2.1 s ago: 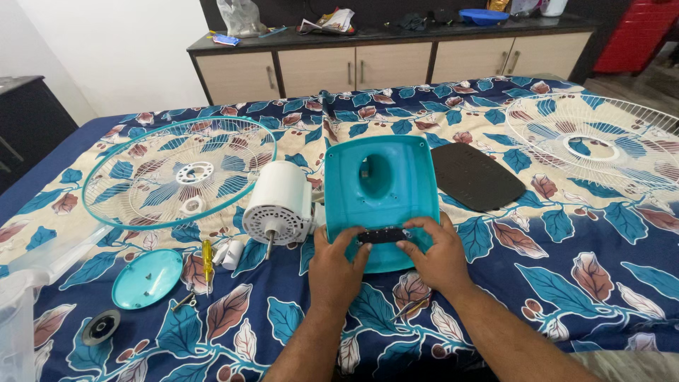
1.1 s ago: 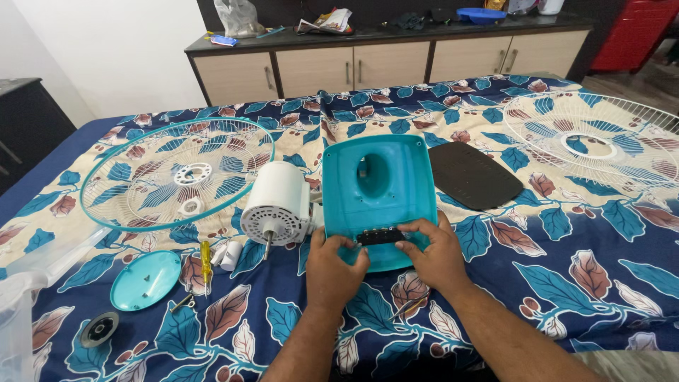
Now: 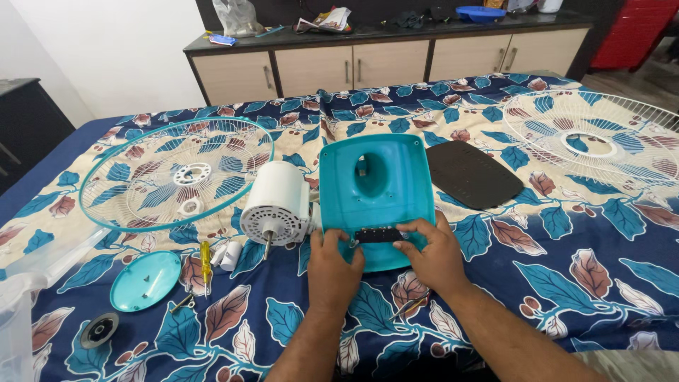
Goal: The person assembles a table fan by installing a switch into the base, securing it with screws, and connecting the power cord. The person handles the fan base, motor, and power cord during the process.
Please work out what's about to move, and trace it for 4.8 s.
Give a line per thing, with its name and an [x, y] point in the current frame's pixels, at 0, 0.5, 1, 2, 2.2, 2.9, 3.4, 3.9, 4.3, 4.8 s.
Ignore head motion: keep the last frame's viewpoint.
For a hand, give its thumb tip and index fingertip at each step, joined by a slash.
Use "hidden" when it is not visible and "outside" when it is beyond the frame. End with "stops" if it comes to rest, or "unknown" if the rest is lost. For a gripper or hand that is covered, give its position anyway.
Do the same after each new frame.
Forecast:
teal plastic fan base: [377, 198] [374, 199] [374, 200] [378, 200] [379, 199] [384, 197] [372, 204] [378, 205] [389, 202] [393, 198]
black switch block with white buttons: [378, 235] [377, 234] [379, 236] [381, 233] [382, 233] [387, 232] [379, 239] [383, 241] [388, 241] [393, 238]
left hand: [360, 250]/[345, 239] [360, 250]/[349, 237] [355, 250]/[354, 236] [364, 249]/[356, 235] [360, 249]/[353, 237] [367, 244]/[319, 206] [359, 236]/[349, 226] [363, 240]/[349, 228] [371, 250]/[353, 222] [370, 243]/[351, 219]
right hand: [393, 245]/[400, 228] [390, 249]/[392, 227] [391, 247]/[396, 228] [394, 243]/[398, 228] [395, 243]/[398, 227] [397, 241]/[401, 225] [395, 248]/[421, 201] [404, 240]/[413, 213] [410, 241]/[423, 205] [418, 245]/[421, 233]

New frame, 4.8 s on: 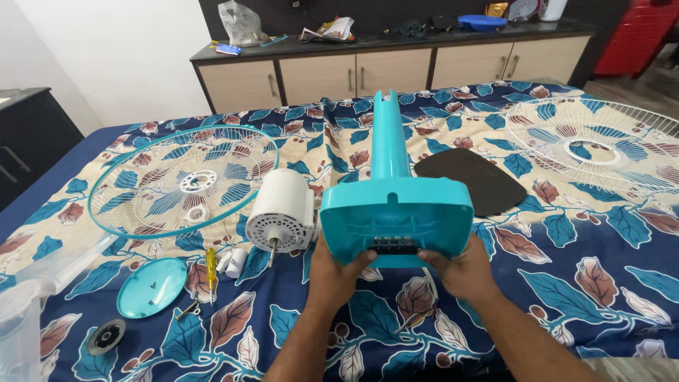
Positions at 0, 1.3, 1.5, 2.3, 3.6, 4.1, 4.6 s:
teal plastic fan base: [395, 207] [373, 213] [372, 207] [389, 214] [378, 219] stops
black switch block with white buttons: [395, 247] [414, 230] [411, 227] [423, 244] [408, 245] stops
left hand: [372, 252]/[353, 228] [360, 275]/[366, 239] [406, 254]/[406, 244] [392, 268]/[384, 240] [377, 261]/[377, 238] stops
right hand: [420, 254]/[423, 242] [413, 265]/[412, 240] [399, 270]/[401, 238] [444, 225]/[431, 210] [416, 231]/[427, 221] [414, 235]/[428, 220] [407, 242]/[428, 219]

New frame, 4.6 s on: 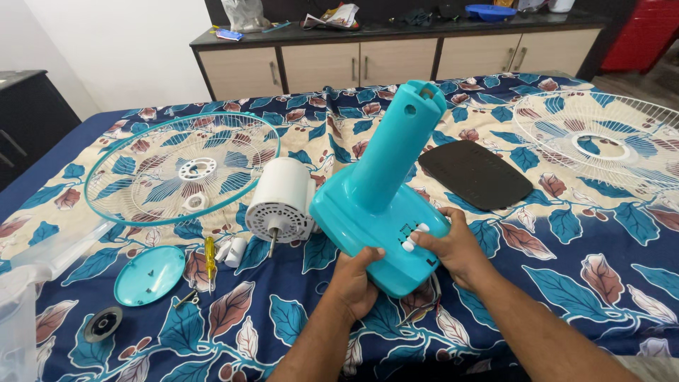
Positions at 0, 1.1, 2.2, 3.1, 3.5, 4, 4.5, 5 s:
teal plastic fan base: [382, 208] [381, 211] [382, 209] [419, 164] [401, 190] [389, 207] stops
black switch block with white buttons: [414, 238] [413, 237] [413, 236] [429, 200] [412, 227] [394, 244] stops
left hand: [381, 252]/[380, 230] [379, 251]/[378, 231] [377, 249]/[376, 230] [407, 221]/[383, 182] [385, 235]/[347, 213] [380, 246]/[343, 227] [379, 248]/[348, 226] [375, 243]/[346, 227]
right hand: [413, 235]/[434, 212] [425, 223]/[430, 212] [425, 225]/[433, 214] [447, 210]/[452, 190] [426, 234]/[431, 216] [420, 244]/[443, 210] [414, 247]/[431, 217] [418, 251]/[430, 214]

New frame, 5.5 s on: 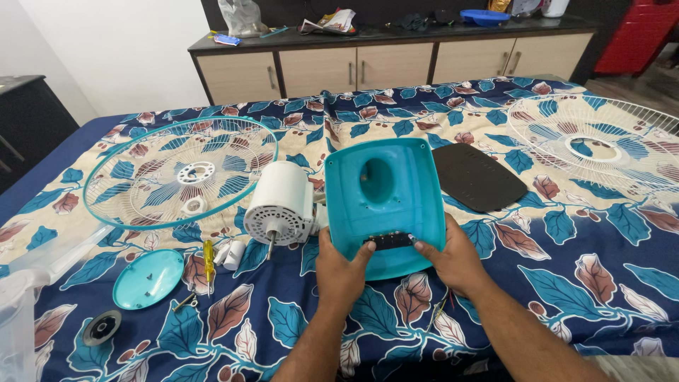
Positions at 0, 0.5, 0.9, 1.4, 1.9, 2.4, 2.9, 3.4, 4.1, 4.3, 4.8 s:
left hand: [374, 243]/[342, 227] [375, 245]/[341, 227] [374, 246]/[341, 227] [369, 259]/[344, 225] [366, 253]/[342, 224] [367, 255]/[344, 227] [373, 258]/[360, 249] [373, 253]/[357, 255] [370, 250]/[363, 245] [369, 251]/[363, 244] [381, 250]/[372, 226]

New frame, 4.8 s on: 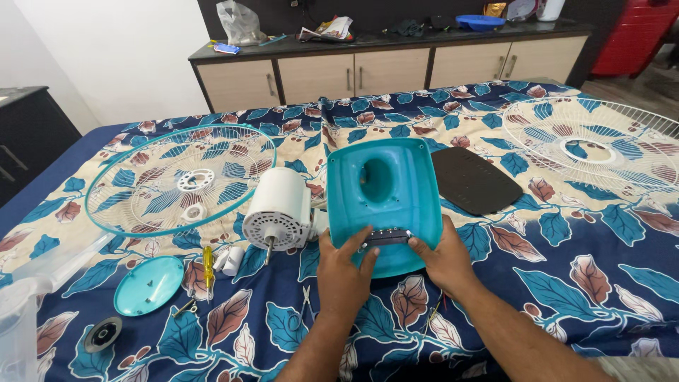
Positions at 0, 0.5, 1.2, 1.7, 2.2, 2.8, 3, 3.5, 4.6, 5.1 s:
teal plastic fan base: [383, 206] [381, 207] [384, 206] [382, 207] [383, 208] [384, 208] [384, 207] [383, 208] [342, 210] [342, 210]
black switch block with white buttons: [386, 237] [385, 241] [387, 238] [385, 237] [386, 239] [387, 239] [386, 240] [386, 239] [346, 243] [346, 243]
left hand: [378, 253]/[368, 229] [377, 260]/[364, 236] [375, 254]/[367, 235] [371, 253]/[363, 235] [374, 257]/[365, 237] [373, 254]/[367, 233] [373, 255]/[368, 234] [373, 257]/[366, 232] [278, 281]/[267, 270] [170, 316]/[164, 309]
right hand: [408, 237]/[422, 217] [405, 244]/[424, 219] [406, 239]/[427, 218] [408, 243]/[447, 206] [399, 249]/[402, 232] [399, 248]/[405, 234] [400, 248]/[405, 233] [400, 250]/[404, 232] [302, 318]/[306, 300] [203, 309]/[191, 297]

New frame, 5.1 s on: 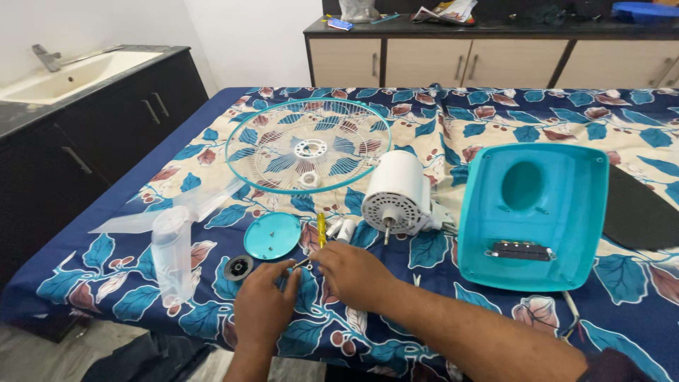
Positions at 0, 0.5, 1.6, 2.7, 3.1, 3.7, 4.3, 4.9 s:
small metal screw: hidden hidden hidden hidden [341, 249] [447, 275] [495, 277] hidden
left hand: [298, 272]/[292, 264] [303, 273]/[299, 269] [262, 250]/[259, 242] [278, 240]/[275, 236] [340, 249]/[335, 247] [450, 280]/[445, 284] [412, 275]/[406, 270] [274, 241]/[260, 238]
right hand: [325, 273]/[316, 260] [317, 263]/[314, 257] [333, 271]/[339, 247] [334, 275]/[339, 256] [356, 289]/[348, 254] [446, 282]/[451, 272] [496, 284]/[489, 275] [369, 318]/[367, 309]

